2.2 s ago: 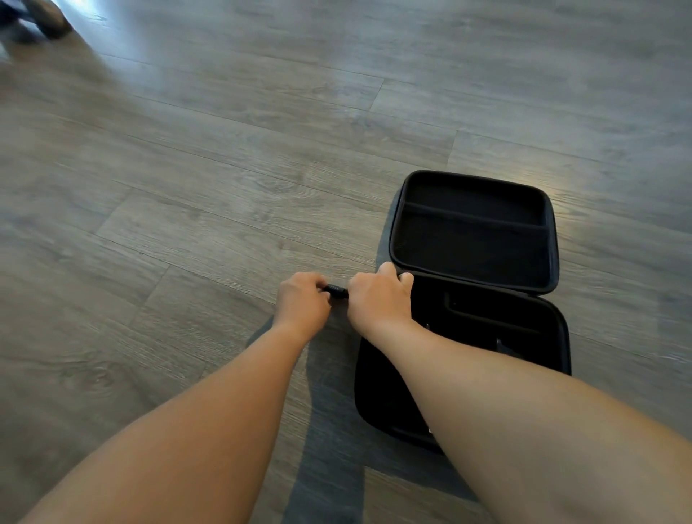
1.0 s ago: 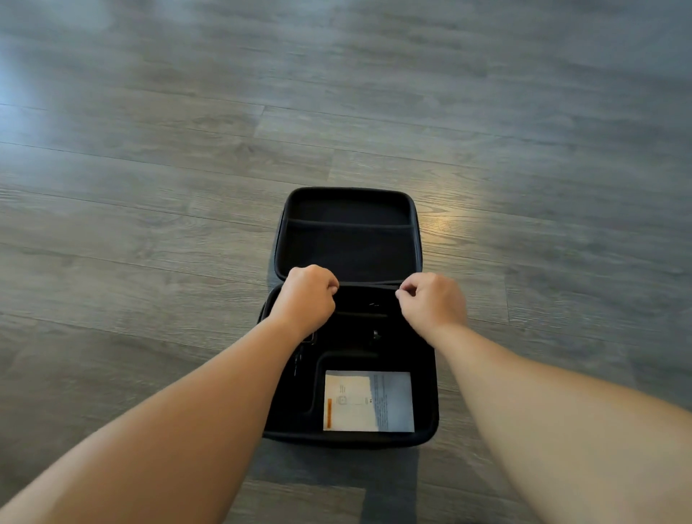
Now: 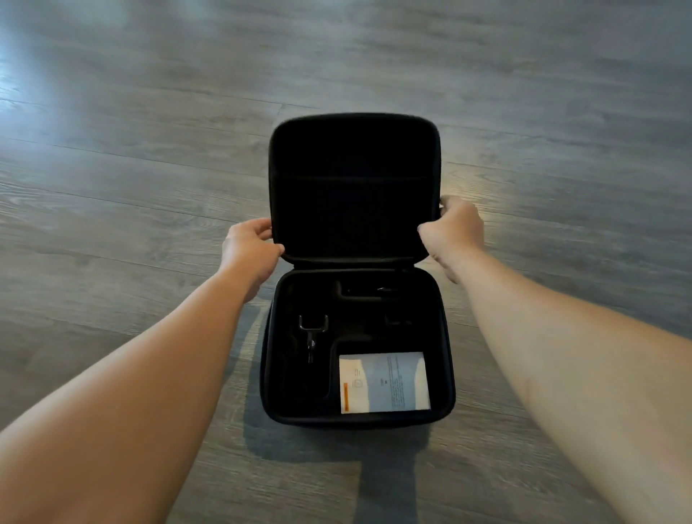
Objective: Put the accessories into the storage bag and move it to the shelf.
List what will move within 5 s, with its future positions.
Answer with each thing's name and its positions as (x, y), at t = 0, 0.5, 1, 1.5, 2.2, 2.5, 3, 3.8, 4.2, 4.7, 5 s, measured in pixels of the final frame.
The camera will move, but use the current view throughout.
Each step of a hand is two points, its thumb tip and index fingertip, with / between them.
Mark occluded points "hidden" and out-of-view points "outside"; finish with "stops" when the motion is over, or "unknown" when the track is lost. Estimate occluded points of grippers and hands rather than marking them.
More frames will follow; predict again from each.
gray DRAX zippered storage case: (357, 281) (341, 268) (347, 303) (342, 312) (364, 307) (375, 308) (375, 308) (354, 283) (351, 293) (333, 276) (314, 280)
left hand: (277, 253)/(273, 219) (244, 236)/(263, 211) (236, 314)/(263, 306) (247, 319)/(252, 324) (257, 283)/(283, 265) (266, 282)/(301, 268) (271, 284)/(285, 286) (245, 320)/(242, 336) (238, 323)/(237, 337) (263, 342)/(263, 350) (239, 350)/(238, 361)
right hand: (427, 230)/(422, 218) (412, 204)/(413, 202) (438, 323)/(427, 278) (369, 305)/(367, 285) (286, 388)/(274, 339) (302, 388)/(299, 356) (307, 376)/(284, 332) (297, 346)/(273, 304) (380, 382)/(344, 312) (343, 363)/(323, 288) (308, 366)/(293, 296)

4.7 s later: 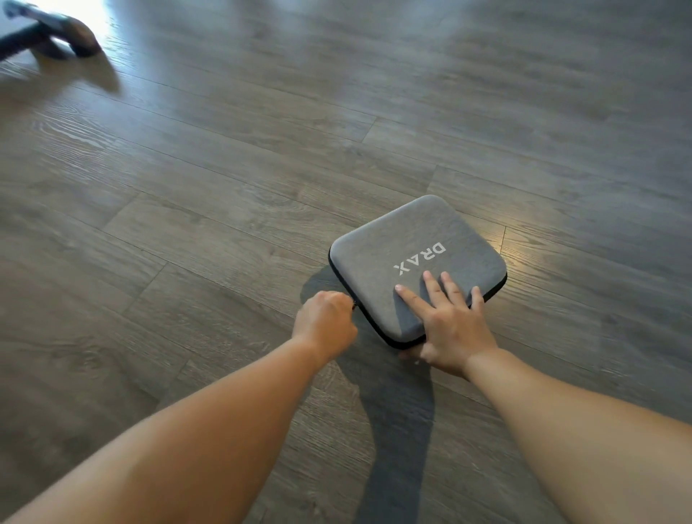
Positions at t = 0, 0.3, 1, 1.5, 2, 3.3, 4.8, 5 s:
gray DRAX zippered storage case: (417, 268) (398, 269) (384, 266) (374, 261) (367, 268) (324, 261) (368, 255) (364, 252)
left hand: (340, 314)/(338, 322) (317, 317)/(314, 326) (309, 311)/(310, 319) (287, 297)/(290, 307) (287, 318)/(285, 328) (303, 330)/(303, 333) (299, 323)/(300, 334) (299, 317)/(297, 330)
right hand: (407, 350)/(403, 278) (374, 345)/(374, 280) (396, 314)/(429, 254) (400, 304)/(427, 251) (405, 312)/(435, 260) (345, 324)/(382, 278) (363, 324)/(395, 260) (355, 318)/(402, 264)

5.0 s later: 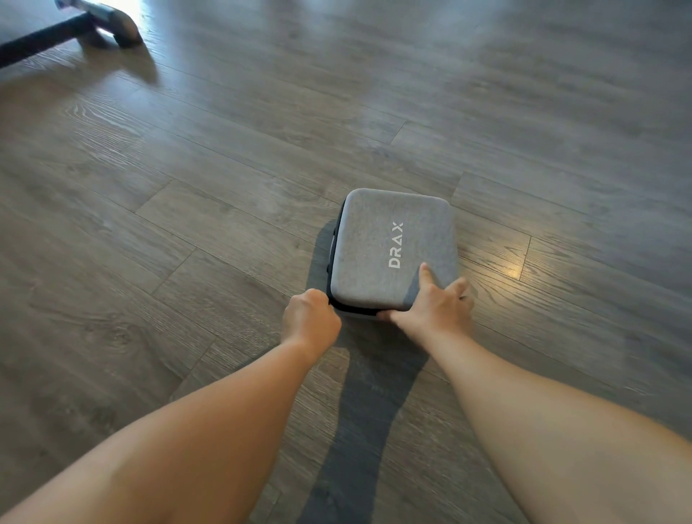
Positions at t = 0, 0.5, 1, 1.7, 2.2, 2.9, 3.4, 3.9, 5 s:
gray DRAX zippered storage case: (393, 251) (377, 252) (376, 256) (397, 267) (391, 267) (389, 268) (367, 235) (229, 77) hidden
left hand: (324, 310)/(322, 322) (334, 322)/(333, 331) (317, 311)/(318, 317) (312, 320)/(314, 330) (320, 320)/(310, 334) (343, 283)/(328, 255) (321, 255)/(299, 221) (112, 113)/(66, 57) unknown
right hand: (379, 315)/(428, 266) (362, 322)/(393, 281) (385, 334)/(362, 287) (382, 329)/(378, 268) (349, 320)/(380, 267) (426, 289)/(448, 259) (399, 257)/(423, 227) (288, 97)/(330, 57) unknown

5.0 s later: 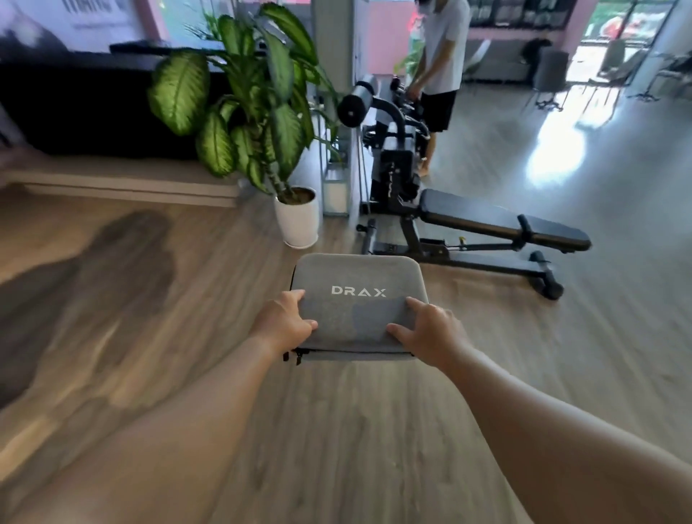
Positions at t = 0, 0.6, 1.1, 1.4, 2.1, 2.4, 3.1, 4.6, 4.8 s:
gray DRAX zippered storage case: (358, 305) (223, 222) (147, 182) (102, 160) (104, 116) (122, 104) (193, 90) (307, 92) (316, 96)
left hand: (317, 321)/(303, 288) (192, 242)/(186, 227) (119, 196)/(108, 185) (76, 171)/(63, 161) (83, 121)/(81, 114) (106, 109)/(103, 102) (181, 91)/(183, 86) (298, 90)/(304, 88) (307, 94)/(314, 93)
right hand: (388, 325)/(407, 308) (246, 229)/(263, 213) (165, 182)/(180, 172) (120, 164)/(140, 156) (115, 118)/(131, 119) (129, 108)/(142, 109) (196, 92)/(209, 93) (305, 95)/(317, 97) (312, 98)/(323, 100)

